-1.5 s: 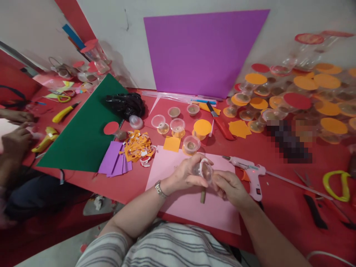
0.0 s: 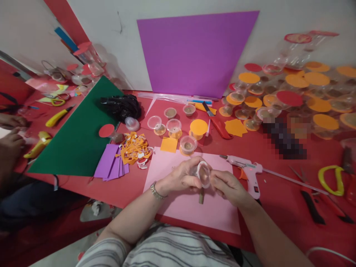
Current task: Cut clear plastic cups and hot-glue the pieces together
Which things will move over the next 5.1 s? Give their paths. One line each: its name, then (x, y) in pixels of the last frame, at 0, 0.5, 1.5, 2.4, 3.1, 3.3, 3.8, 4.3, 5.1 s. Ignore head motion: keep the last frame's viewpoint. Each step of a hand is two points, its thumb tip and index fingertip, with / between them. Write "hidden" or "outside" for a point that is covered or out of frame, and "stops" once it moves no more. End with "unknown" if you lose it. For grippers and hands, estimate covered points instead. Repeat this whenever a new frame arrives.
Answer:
clear plastic cup assembly: (202, 174) (203, 170) (202, 174) (201, 169) (201, 169) (201, 170) (200, 165) (198, 167) (199, 169)
left hand: (206, 190)/(207, 171) (217, 193)/(209, 159) (215, 192)/(206, 164) (212, 192)/(204, 162) (213, 193)/(205, 161) (213, 193)/(204, 162) (208, 183)/(200, 161) (209, 186)/(200, 165) (208, 185)/(201, 168)
right hand: (209, 176)/(215, 191) (207, 171)/(212, 184) (204, 168)/(211, 181) (209, 170)/(211, 185) (208, 174)/(210, 181) (209, 175)/(209, 181) (208, 173)/(207, 175) (206, 177)/(203, 180) (205, 180)/(203, 184)

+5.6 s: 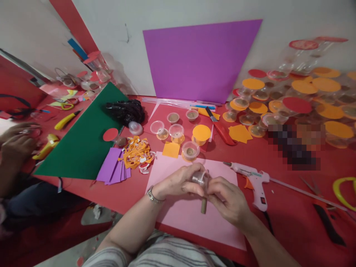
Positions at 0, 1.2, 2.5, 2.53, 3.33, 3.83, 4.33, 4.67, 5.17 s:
clear plastic cup assembly: (201, 179) (205, 179) (204, 185) (204, 188) (206, 202) (207, 209) (210, 210) (208, 184) (193, 167)
pink hot glue gun: (255, 179) (255, 179) (255, 179) (255, 179) (255, 179) (255, 179) (255, 179) (249, 168) (270, 171)
small white scrap strip: hidden hidden (220, 183) (220, 183) (143, 157) hidden hidden hidden hidden
left hand: (209, 196)/(204, 180) (207, 187)/(210, 179) (207, 201)/(209, 187) (207, 206)/(210, 190) unknown
right hand: (209, 190)/(207, 197) (212, 190)/(208, 195) (225, 174)/(227, 179) (226, 174)/(228, 178) (150, 167)/(153, 166) (149, 166)/(149, 160) (254, 176)/(266, 177) (245, 178)/(257, 181) (258, 178)/(254, 174)

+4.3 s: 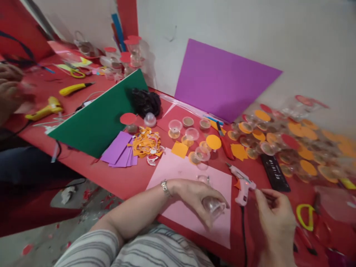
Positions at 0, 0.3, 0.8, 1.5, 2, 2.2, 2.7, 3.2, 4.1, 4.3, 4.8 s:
clear plastic cup assembly: (214, 207) (219, 184) (210, 167) (208, 158) (209, 158) (210, 160) (210, 160) (211, 165) (207, 163) (207, 164) (208, 168)
pink hot glue gun: (243, 184) (243, 180) (267, 184) (238, 176) (239, 176) (240, 175) (239, 175) (239, 175) (235, 177) stops
left hand: (212, 236)/(226, 214) (224, 208)/(229, 179) (219, 186)/(212, 165) (216, 169)/(210, 152) (214, 169)/(213, 154) (214, 171)/(213, 156) (215, 168)/(212, 156) (218, 171)/(213, 161) (213, 169)/(211, 160) (215, 170)/(211, 162) (219, 187)/(210, 167)
right hand: (251, 186)/(258, 190) (238, 188)/(248, 193) (258, 188)/(253, 185) (230, 183)/(228, 191) (232, 182)/(229, 186) (233, 182)/(230, 187) (233, 182)/(230, 189) (233, 183)/(232, 192) (230, 184)/(226, 189) (229, 185)/(225, 189) (230, 186)/(228, 192)

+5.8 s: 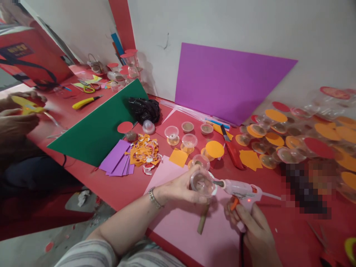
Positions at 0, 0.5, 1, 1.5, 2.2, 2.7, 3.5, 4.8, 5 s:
clear plastic cup assembly: (202, 183) (204, 189) (203, 189) (204, 191) (200, 177) (207, 194) (201, 177) (206, 190) (208, 195)
left hand: (211, 206)/(206, 183) (211, 214)/(207, 189) (210, 213)/(207, 190) (209, 216)/(208, 191) (213, 197)/(205, 173) (216, 225)/(210, 191) (213, 200)/(206, 175) (215, 216)/(207, 187) (217, 225)/(210, 192)
right hand: (237, 204)/(236, 215) (236, 203)/(235, 210) (236, 204)/(235, 210) (237, 204)/(234, 210) (235, 204)/(232, 209) (237, 203)/(234, 208) (234, 202)/(232, 207) (236, 203)/(236, 212) (235, 202)/(235, 208)

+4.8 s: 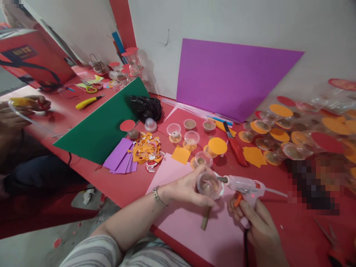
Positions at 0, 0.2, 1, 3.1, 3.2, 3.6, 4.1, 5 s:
clear plastic cup assembly: (209, 185) (211, 190) (207, 178) (208, 195) (208, 193) (213, 189) (205, 182) (204, 185)
pink hot glue gun: (247, 188) (247, 187) (272, 211) (276, 209) stops
craft knife with brown handle: (206, 217) (206, 217) (206, 217) outside outside (327, 237) (235, 213) (234, 200)
left hand: (219, 211)/(210, 183) (221, 220)/(213, 187) (212, 202)/(215, 178) (209, 227)/(215, 200) (211, 225)/(216, 198) (225, 210)/(222, 189) (220, 191)/(210, 174) (209, 186)/(206, 176)
right hand: (240, 199)/(239, 208) (239, 198)/(239, 204) (272, 222)/(276, 218) (335, 199)/(335, 196) (342, 197)/(345, 198) (289, 212)/(278, 200) (226, 200)/(218, 198) (217, 199)/(209, 194)

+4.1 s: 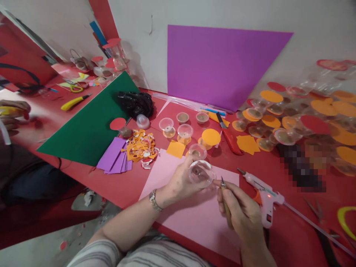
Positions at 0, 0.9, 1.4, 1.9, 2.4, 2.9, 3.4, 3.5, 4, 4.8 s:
clear plastic cup assembly: (200, 174) (199, 177) (199, 177) (200, 179) (201, 180) (202, 182) (199, 176) (199, 176) (199, 177) (202, 179)
craft knife with brown handle: (226, 202) (224, 191) (225, 193) (225, 193) (220, 196) (223, 192) (219, 197) (219, 197) (219, 195) (226, 194)
left hand: (214, 182)/(204, 166) (205, 178)/(201, 168) (207, 179)/(203, 170) (205, 178)/(203, 173) (205, 179)/(204, 175) (205, 182)/(205, 181) (206, 176)/(203, 166) (205, 176)/(204, 167) (203, 177)/(203, 171) (207, 181)/(204, 176)
right hand: (221, 189)/(214, 189) (213, 190)/(205, 186) (214, 189)/(205, 186) (214, 187)/(205, 188) (214, 189)/(205, 188) (215, 188)/(207, 190) (212, 190)/(204, 189) (212, 190)/(204, 189) (213, 189)/(204, 188) (216, 187)/(206, 190)

